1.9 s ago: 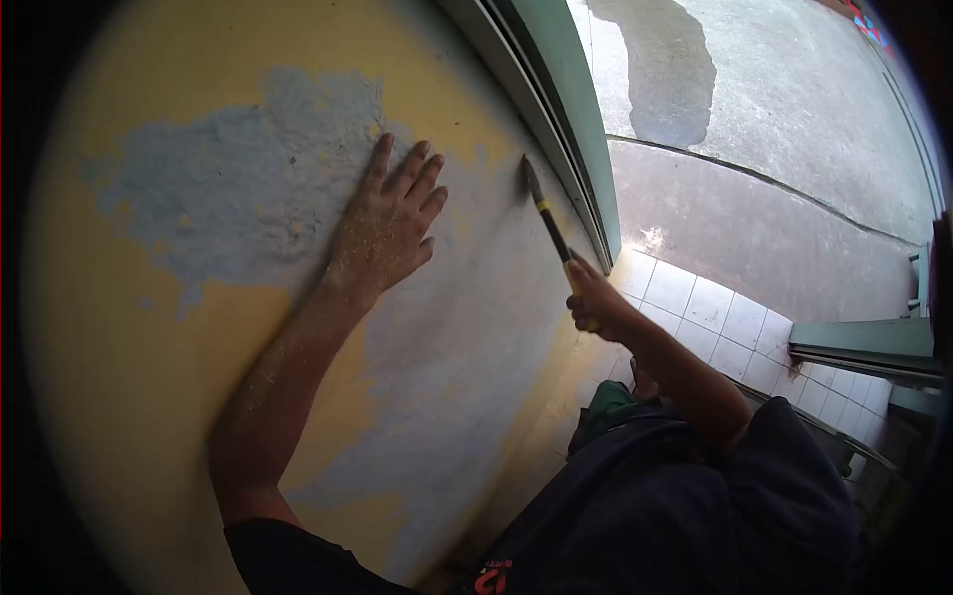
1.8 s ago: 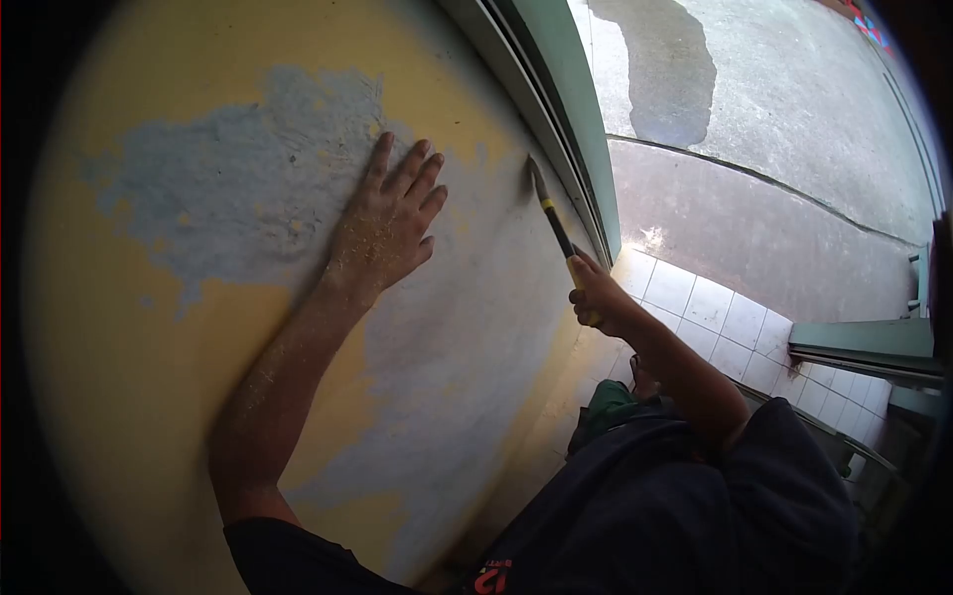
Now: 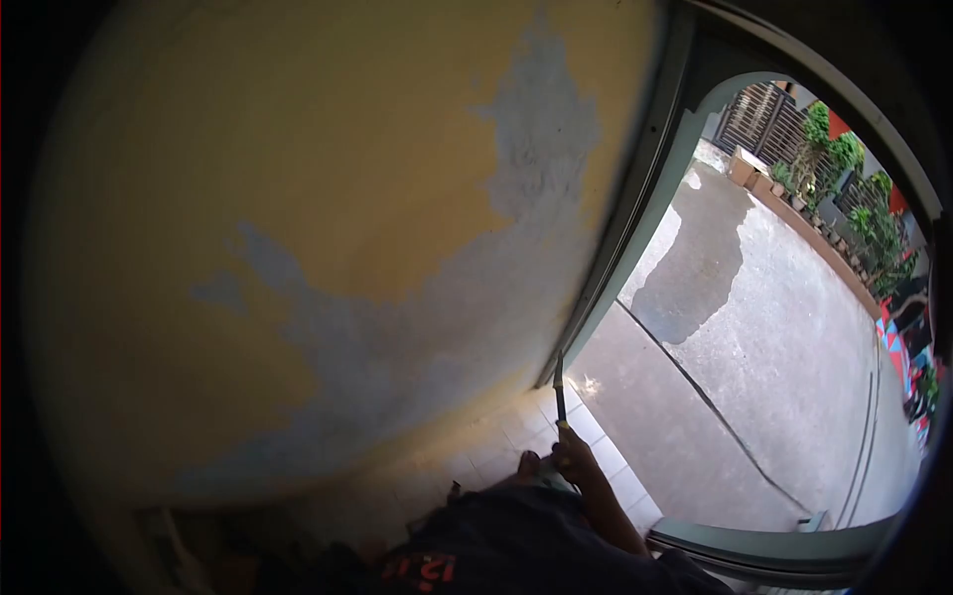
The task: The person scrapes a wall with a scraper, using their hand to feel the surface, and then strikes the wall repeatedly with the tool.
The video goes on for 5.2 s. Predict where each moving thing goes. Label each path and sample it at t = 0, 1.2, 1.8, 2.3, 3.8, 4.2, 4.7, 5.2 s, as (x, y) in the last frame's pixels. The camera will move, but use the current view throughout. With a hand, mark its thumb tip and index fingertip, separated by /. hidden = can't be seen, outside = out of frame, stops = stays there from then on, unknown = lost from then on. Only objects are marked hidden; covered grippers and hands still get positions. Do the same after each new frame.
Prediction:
scraper with black and yellow handle: (560, 405) (576, 295) (556, 295) (555, 300) (577, 283) (581, 278) (589, 271) (601, 262)
left hand: (356, 478)/(378, 469) (538, 298)/(531, 265) (517, 241)/(515, 202) (519, 237)/(528, 204) stops
right hand: (566, 423)/(558, 424) (582, 322)/(568, 324) (556, 327)/(539, 340) (556, 327)/(542, 343) (584, 306)/(569, 326) (587, 303)/(573, 322) (592, 297)/(577, 317) (601, 289)/(587, 307)

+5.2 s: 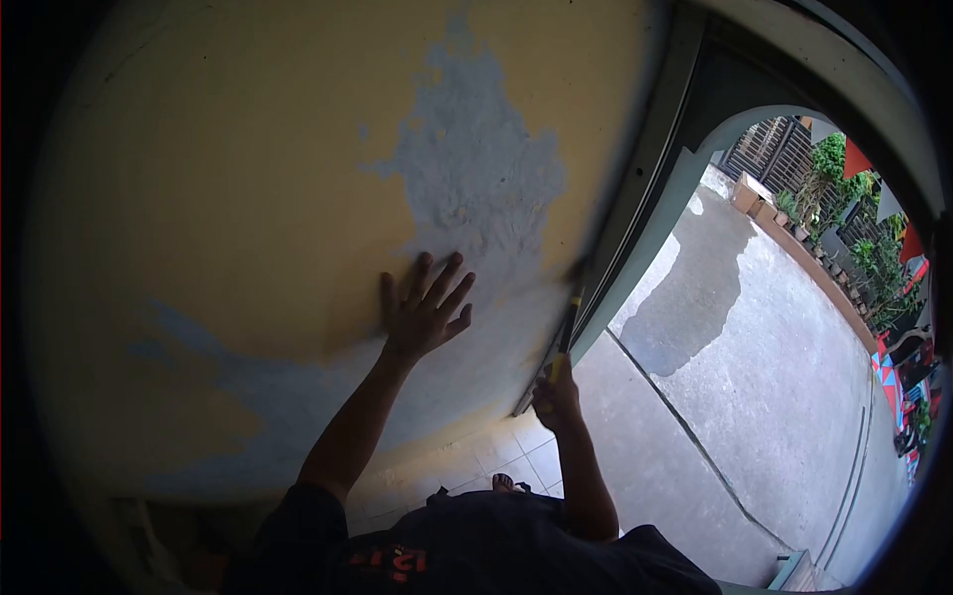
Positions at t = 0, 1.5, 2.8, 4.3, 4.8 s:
scraper with black and yellow handle: (567, 330) (564, 333) (538, 348) (545, 349) (553, 337)
right hand: (564, 361)/(546, 379) (559, 367)/(540, 385) (545, 376)/(525, 395) (549, 378)/(530, 399) (550, 367)/(533, 388)

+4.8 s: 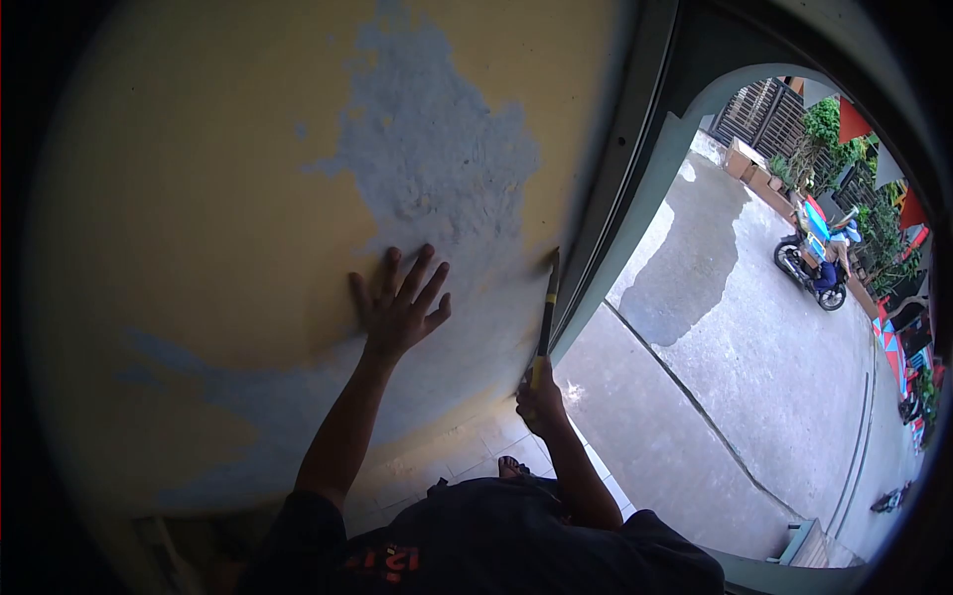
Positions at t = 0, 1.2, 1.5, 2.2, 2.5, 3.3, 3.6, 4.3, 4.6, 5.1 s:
scraper with black and yellow handle: (546, 327) (531, 317) (536, 330) (543, 334) (548, 328) (547, 336) (560, 326) (542, 434) (491, 466) (375, 456)
right hand: (545, 360)/(529, 383) (535, 348)/(519, 371) (537, 362)/(519, 384) (546, 366)/(527, 389) (550, 360)/(530, 385) (550, 367)/(533, 390) (560, 364)/(542, 384) (538, 454)/(530, 470) (489, 489)/(485, 501) (368, 508)/(373, 494)

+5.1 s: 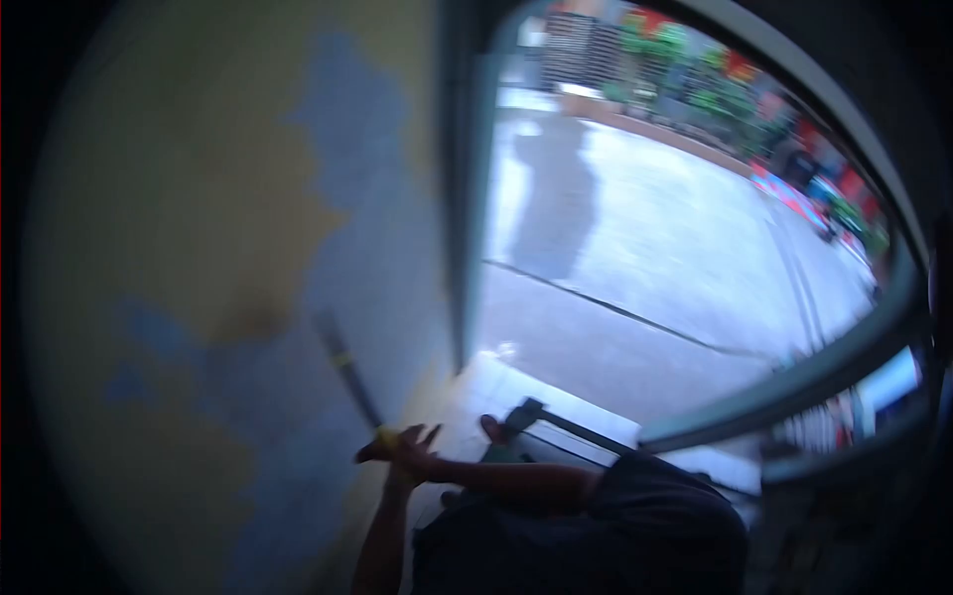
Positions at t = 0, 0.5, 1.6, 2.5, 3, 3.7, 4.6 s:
scraper with black and yellow handle: (360, 397) (338, 403) (526, 389) (407, 326) (430, 261) stops
left hand: (428, 458)/(425, 434) (439, 471)/(441, 439) (352, 458)/(341, 440) (338, 347)/(315, 323) (290, 216)/(268, 167) (295, 187)/(282, 145) (291, 191)/(280, 150)
right hand: (378, 450)/(375, 442) (354, 461)/(360, 454) (505, 429)/(511, 429) (445, 350)/(430, 361) (462, 291)/(445, 295) (467, 282)/(471, 306) (460, 280)/(468, 305)

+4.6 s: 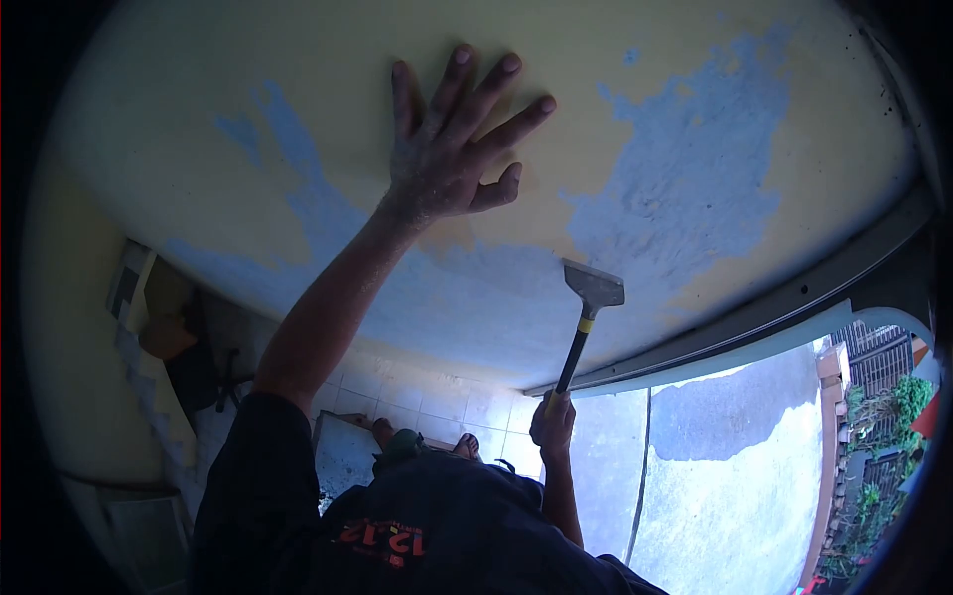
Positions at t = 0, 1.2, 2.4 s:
left hand: (520, 159)/(548, 109) (506, 152)/(526, 92) (513, 154)/(531, 91)

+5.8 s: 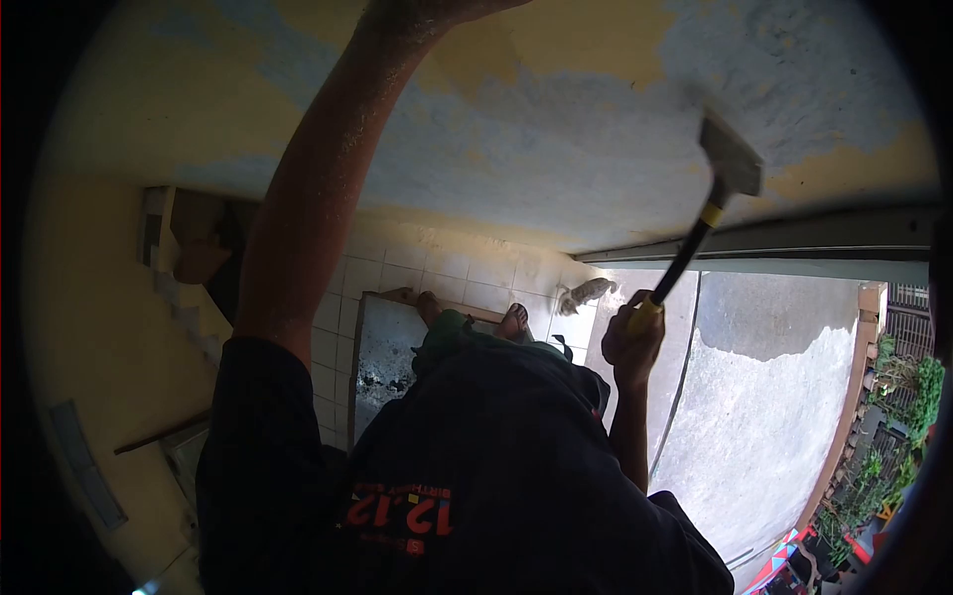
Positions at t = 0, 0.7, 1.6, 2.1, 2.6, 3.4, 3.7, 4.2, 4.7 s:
scraper with black and yellow handle: hidden (632, 241) (655, 230) (665, 225) (656, 227) (663, 230) (662, 227) (668, 228) (675, 227)

